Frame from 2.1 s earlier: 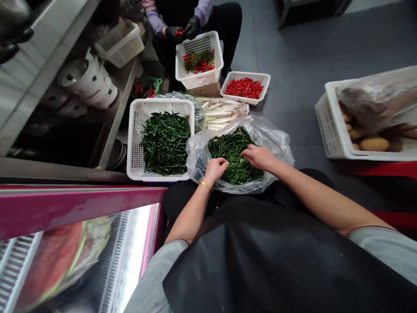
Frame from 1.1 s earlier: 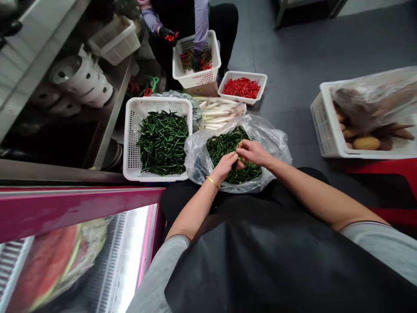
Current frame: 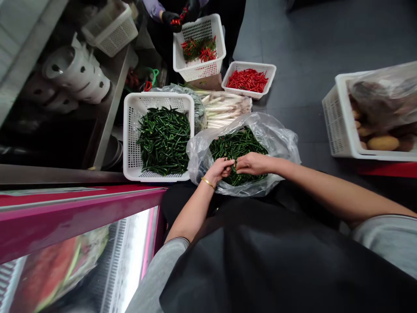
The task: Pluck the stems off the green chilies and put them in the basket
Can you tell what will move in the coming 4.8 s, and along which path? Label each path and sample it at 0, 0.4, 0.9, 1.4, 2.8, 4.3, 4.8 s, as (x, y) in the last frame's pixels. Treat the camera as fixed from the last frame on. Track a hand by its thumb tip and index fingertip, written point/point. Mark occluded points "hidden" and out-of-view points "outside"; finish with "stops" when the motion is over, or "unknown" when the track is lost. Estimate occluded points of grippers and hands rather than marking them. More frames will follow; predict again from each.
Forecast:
handful of green chilies: (229, 163) (218, 160) (203, 156) (202, 156) hidden (229, 171) (213, 160)
left hand: (235, 160)/(231, 165) (222, 158)/(221, 160) (205, 155)/(206, 157) (206, 154)/(206, 155) (216, 156)/(217, 150) (237, 167)/(236, 170) (221, 153)/(222, 152)
right hand: (237, 172)/(238, 175) (229, 167)/(232, 168) (258, 129)/(258, 131) (267, 110)/(261, 111) (279, 119)/(278, 105) (242, 180)/(247, 188) (239, 153)/(240, 154)

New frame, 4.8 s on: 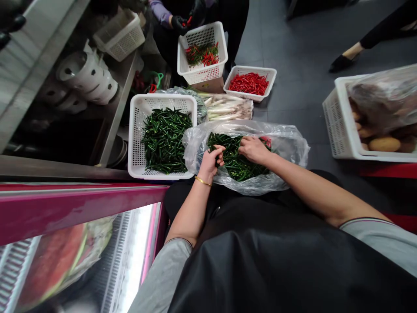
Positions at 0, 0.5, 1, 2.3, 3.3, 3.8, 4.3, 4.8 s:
handful of green chilies: (216, 156) (233, 156) (215, 153) (215, 152) (236, 180) (236, 169) (223, 169) (224, 173)
left hand: (224, 149)/(224, 149) (240, 155)/(241, 154) (228, 149)/(224, 150) (227, 150)/(225, 150) (244, 172)/(243, 175) (244, 156)/(242, 157) (226, 160)/(227, 158) (232, 161)/(227, 162)
right hand: (241, 151)/(242, 153) (242, 147)/(243, 152) (231, 149)/(233, 150) (232, 141)/(233, 140) (249, 154)/(252, 155) (246, 165)/(247, 168) (247, 151)/(251, 153) (237, 157)/(241, 157)

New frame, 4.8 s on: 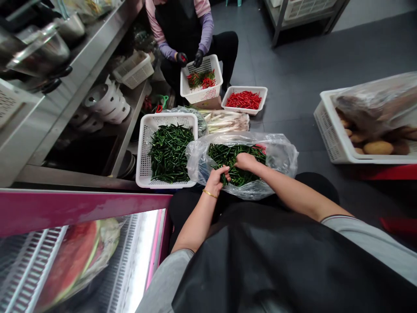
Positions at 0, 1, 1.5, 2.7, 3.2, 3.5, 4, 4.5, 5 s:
handful of green chilies: (224, 178) (222, 166) (229, 181) (230, 174) (231, 175) (226, 176) (217, 172) (218, 177) (223, 179)
left hand: (230, 167)/(226, 168) (233, 166)/(228, 165) (236, 171)/(233, 170) (236, 168)/(231, 166) (231, 167)/(230, 165) (229, 166)/(228, 165) (221, 165)/(219, 164) (221, 167)/(220, 167) (230, 170)/(228, 169)
right hand: (236, 164)/(240, 164) (237, 157)/(236, 159) (241, 146)/(241, 146) (239, 177)/(243, 183) (239, 178)/(239, 183) (252, 152)/(253, 152) (239, 153)/(237, 153) (233, 162)/(236, 161) (235, 163)/(239, 161)

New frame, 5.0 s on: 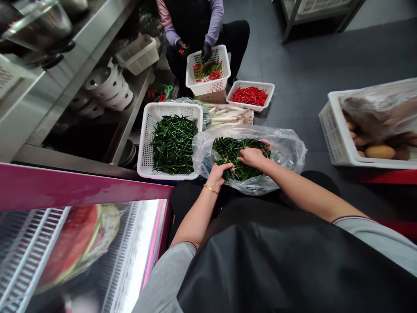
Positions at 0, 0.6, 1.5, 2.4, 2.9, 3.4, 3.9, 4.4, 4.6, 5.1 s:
handful of green chilies: (226, 172) (233, 171) (219, 167) (223, 170) (235, 171) (234, 164) (230, 164) (232, 160) (233, 163) (237, 172)
left hand: (234, 164)/(232, 162) (241, 162)/(239, 161) (222, 160)/(222, 157) (229, 165)/(229, 161) (243, 166)/(242, 162) (243, 169)/(237, 162) (240, 159)/(235, 158) (241, 161)/(234, 157) (244, 165)/(240, 161) (243, 182)/(243, 170)
right hand: (238, 158)/(242, 156) (238, 152)/(239, 153) (236, 155)/(236, 156) (243, 159)/(248, 161) (241, 154)/(246, 159) (241, 155)/(242, 158) (243, 167)/(245, 167) (241, 157)/(245, 161) (237, 157)/(242, 163) (248, 158)/(257, 168)

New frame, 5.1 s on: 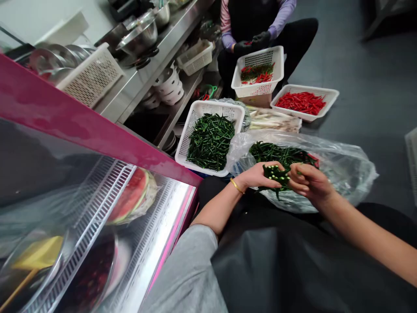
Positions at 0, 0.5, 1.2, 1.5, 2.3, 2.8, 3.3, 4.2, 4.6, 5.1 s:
handful of green chilies: hidden hidden hidden (272, 159) (275, 158) (273, 169) (287, 159) (276, 178) (267, 166) (277, 161)
left hand: (282, 188)/(284, 175) (225, 112)/(212, 104) (266, 164)/(266, 162) (277, 153)/(275, 153) (274, 158)/(278, 143) (281, 173)/(285, 148) (292, 165)/(298, 144) (286, 173)/(286, 174) (280, 163)/(279, 160) (289, 163)/(289, 158)
right hand: (294, 164)/(301, 177) (299, 167)/(301, 167) (289, 168)/(292, 168) (281, 160)/(283, 159) (284, 153)/(285, 156) (277, 166)/(278, 167) (296, 148)/(303, 155) (292, 166)/(289, 165) (298, 162)/(293, 163) (298, 152)/(299, 150)

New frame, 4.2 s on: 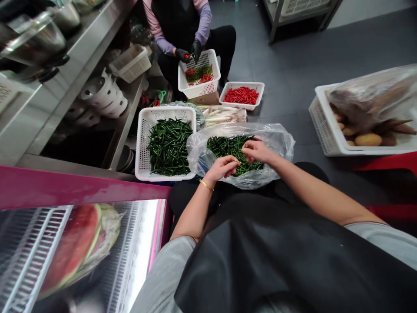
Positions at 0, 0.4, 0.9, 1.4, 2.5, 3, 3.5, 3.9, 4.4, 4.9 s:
handful of green chilies: (231, 168) (224, 159) (230, 153) (222, 160) (211, 159) (216, 164) (216, 160) (226, 157) (219, 164) (218, 151)
left hand: (237, 162)/(238, 162) (233, 154)/(233, 151) (239, 152)/(238, 147) (231, 151)/(229, 155) (217, 149)/(217, 149) (225, 153)/(223, 153) (225, 151)/(222, 151) (238, 153)/(235, 154) (226, 153)/(222, 157) (226, 145)/(224, 148)
right hand: (243, 154)/(241, 153) (246, 149)/(244, 150) (241, 141)/(243, 139) (246, 158)/(247, 157) (242, 158)/(245, 157) (231, 150)/(233, 150) (230, 150)/(231, 150) (233, 148)/(236, 151) (243, 164)/(245, 165) (240, 152)/(242, 159)

